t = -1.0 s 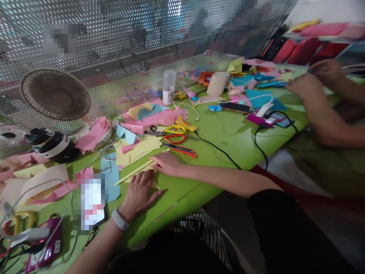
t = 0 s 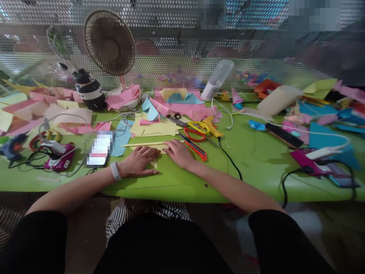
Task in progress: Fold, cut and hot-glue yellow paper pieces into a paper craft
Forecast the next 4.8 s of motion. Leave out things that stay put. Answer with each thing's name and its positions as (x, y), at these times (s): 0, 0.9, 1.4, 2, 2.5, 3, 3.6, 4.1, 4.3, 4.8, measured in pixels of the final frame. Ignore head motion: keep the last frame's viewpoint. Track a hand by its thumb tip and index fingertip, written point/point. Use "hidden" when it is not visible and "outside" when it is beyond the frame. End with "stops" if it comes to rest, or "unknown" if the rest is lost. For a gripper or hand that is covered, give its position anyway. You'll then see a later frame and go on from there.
left hand: (159, 174)/(160, 154) (158, 172)/(160, 156) (158, 173)/(160, 156) (158, 173)/(160, 157) (158, 171)/(159, 155) (158, 171)/(159, 155) (159, 174)/(159, 156) (159, 172)/(160, 156) (159, 149)/(151, 154) (160, 157)/(150, 162)
right hand: (163, 148)/(161, 145) (159, 148)/(165, 151) (158, 149)/(164, 151) (159, 149)/(164, 151) (158, 170)/(157, 149) (164, 168)/(165, 151) (162, 156)/(169, 156) stops

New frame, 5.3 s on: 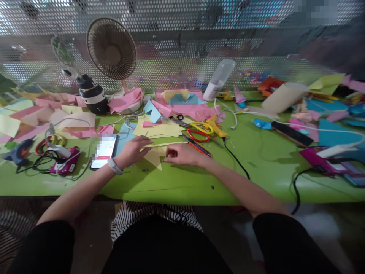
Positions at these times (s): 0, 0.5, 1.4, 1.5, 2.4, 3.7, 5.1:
left hand: (150, 148)/(154, 145) (150, 153)/(155, 152) (154, 150)/(150, 145) (154, 152)/(150, 147) (151, 149)/(152, 147) (153, 149)/(150, 153) (153, 151)/(148, 154)
right hand: (163, 163)/(168, 158) (161, 163)/(162, 164) (159, 150)/(160, 152) (158, 149)/(160, 149) (156, 144)/(158, 149) (158, 150)/(159, 149) (162, 152)/(157, 148)

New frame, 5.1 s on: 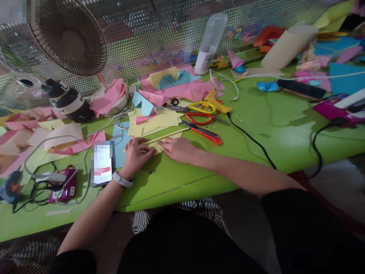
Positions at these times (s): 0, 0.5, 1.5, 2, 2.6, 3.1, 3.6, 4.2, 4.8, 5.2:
left hand: (154, 150)/(150, 155) (153, 148)/(150, 153) (153, 157)/(161, 153) (161, 166)/(162, 150) (163, 171)/(163, 150) (162, 169)/(163, 149) (163, 171)/(161, 152) (167, 178)/(161, 153) (166, 176)/(161, 149) (165, 175)/(160, 149)
right hand: (164, 148)/(158, 145) (164, 147)/(158, 145) (164, 148)/(157, 143) (170, 147)/(160, 142) (168, 158)/(164, 148) (168, 155)/(163, 148) (165, 148)/(160, 144) (166, 147)/(160, 144) stops

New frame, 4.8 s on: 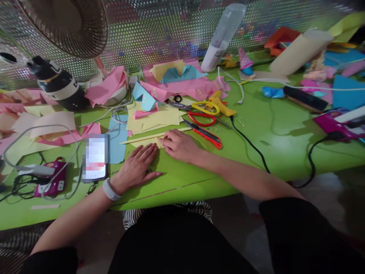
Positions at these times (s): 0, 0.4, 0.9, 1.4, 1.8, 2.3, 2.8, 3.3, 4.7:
folded yellow paper craft: (156, 140) (156, 140) (156, 140) (156, 140) (156, 140) (155, 141) (153, 144) (150, 145) (156, 142)
left hand: (162, 176)/(159, 147) (162, 175)/(159, 147) (162, 174)/(159, 146) (162, 174)/(158, 148) (163, 174)/(159, 148) (162, 177)/(159, 150) (158, 180)/(152, 152) (157, 179)/(152, 151) (161, 152)/(148, 161)
right hand: (165, 144)/(159, 141) (165, 144)/(159, 141) (166, 144)/(159, 141) (166, 144)/(159, 141) (166, 145)/(158, 142) (160, 160)/(158, 149) (162, 160)/(159, 150) (150, 158)/(162, 154) (157, 154)/(171, 152)

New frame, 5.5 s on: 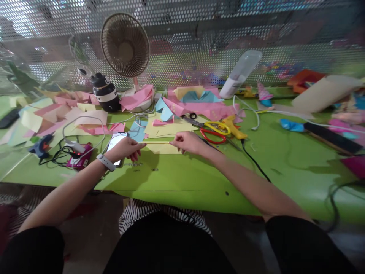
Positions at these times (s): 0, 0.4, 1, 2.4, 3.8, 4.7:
folded yellow paper craft: (161, 148) (164, 146) (162, 139) (161, 146) (168, 131) (167, 147)
left hand: (149, 147)/(139, 155) (155, 149)/(147, 154) (162, 137)/(165, 137) (165, 144)/(165, 141) (171, 132)/(169, 139) (168, 146)/(169, 146)
right hand: (170, 145)/(175, 148) (173, 140)/(174, 143) (168, 139)/(169, 141) (163, 148)/(164, 143) (173, 150)/(171, 146) (170, 148)/(174, 147)

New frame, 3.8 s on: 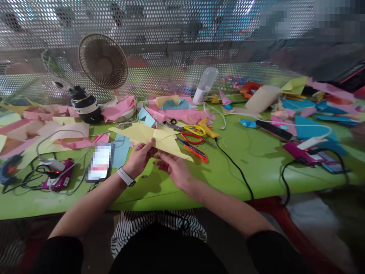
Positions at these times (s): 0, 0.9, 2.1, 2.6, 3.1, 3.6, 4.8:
folded yellow paper craft: (153, 139) (154, 154) stops
left hand: (156, 140)/(155, 147) (155, 154)/(156, 153) (154, 155)/(154, 155) (152, 154)/(155, 152) (155, 153)/(155, 154) (157, 155)/(158, 152) (158, 157)/(159, 154)
right hand: (159, 157)/(157, 153) (157, 155)/(160, 154) (163, 159)/(157, 157) (163, 160)/(154, 159) (161, 162)/(154, 162) (157, 159)/(163, 163) (157, 160)/(162, 163)

